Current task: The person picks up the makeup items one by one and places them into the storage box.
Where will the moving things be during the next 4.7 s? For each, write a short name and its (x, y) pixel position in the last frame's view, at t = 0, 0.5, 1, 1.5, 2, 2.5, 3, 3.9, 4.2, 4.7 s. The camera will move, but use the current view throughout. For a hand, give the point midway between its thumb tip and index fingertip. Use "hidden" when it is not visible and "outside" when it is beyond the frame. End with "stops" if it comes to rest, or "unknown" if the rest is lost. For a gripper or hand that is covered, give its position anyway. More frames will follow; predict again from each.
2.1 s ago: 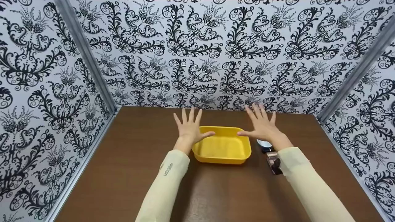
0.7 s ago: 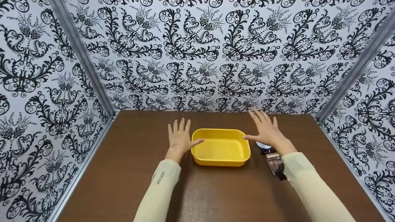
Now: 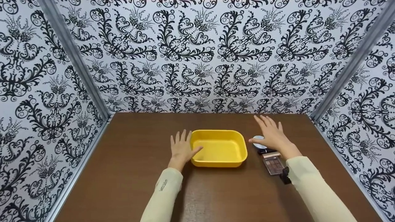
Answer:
small round white cosmetic jar: hidden (283, 153) (283, 153) (283, 153) (285, 151) (284, 150) (284, 150) (284, 145) (282, 144) (274, 139)
right hand: (253, 129) (263, 132) (272, 140) (279, 149) (285, 153) (285, 153) (285, 153) (284, 148) (282, 145) (275, 141)

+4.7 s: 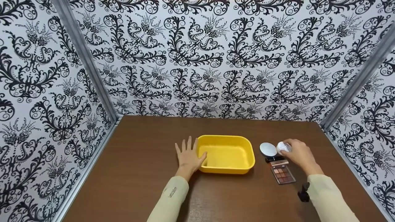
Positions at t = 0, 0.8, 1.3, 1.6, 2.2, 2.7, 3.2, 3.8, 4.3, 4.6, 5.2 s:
small round white cosmetic jar: (283, 147) (262, 141) (252, 140) (247, 141) (239, 143) (226, 144) (212, 148) (206, 148) stops
right hand: (284, 149) (262, 142) (252, 141) (246, 142) (239, 145) (226, 146) (212, 150) (207, 151) (206, 151) (206, 151) (211, 145)

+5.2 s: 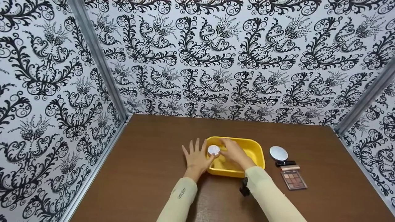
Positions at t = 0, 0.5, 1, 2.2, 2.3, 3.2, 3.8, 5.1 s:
right hand: (220, 147) (231, 139) (249, 139) (271, 147) (272, 148) (278, 155) (277, 155) (277, 150)

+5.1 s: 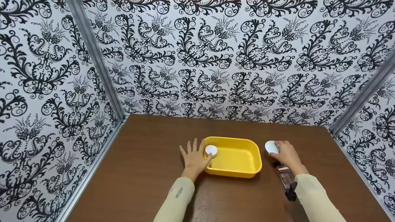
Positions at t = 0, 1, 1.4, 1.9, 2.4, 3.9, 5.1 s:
round compact mirror: (272, 147) (263, 145) (250, 147) (234, 148) (227, 152) stops
right hand: (274, 150) (263, 146) (251, 148) (241, 150) (234, 153) (238, 149) (301, 166)

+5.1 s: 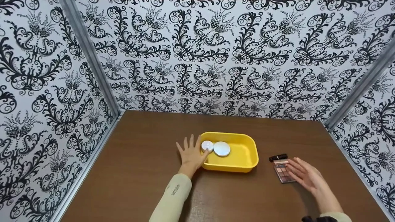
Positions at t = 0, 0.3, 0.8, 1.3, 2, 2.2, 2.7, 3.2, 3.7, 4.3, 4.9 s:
square eyeshadow palette: (286, 173) (286, 173) (285, 173) (285, 173) (284, 173) (285, 172) (283, 168) (278, 164) (268, 159) (249, 151) (241, 150)
right hand: (297, 160) (298, 166) (296, 176) (294, 180) (294, 176) (296, 176) (296, 172) (292, 168) (281, 162) (259, 152) (248, 151)

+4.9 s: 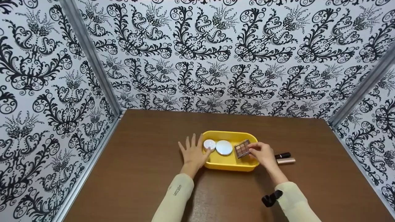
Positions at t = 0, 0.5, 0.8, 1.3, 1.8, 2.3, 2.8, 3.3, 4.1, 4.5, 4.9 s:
right hand: (251, 150) (246, 151) (246, 151) (244, 156) (242, 157) (243, 152) (257, 145) (277, 148) (298, 159) (295, 165) (295, 165)

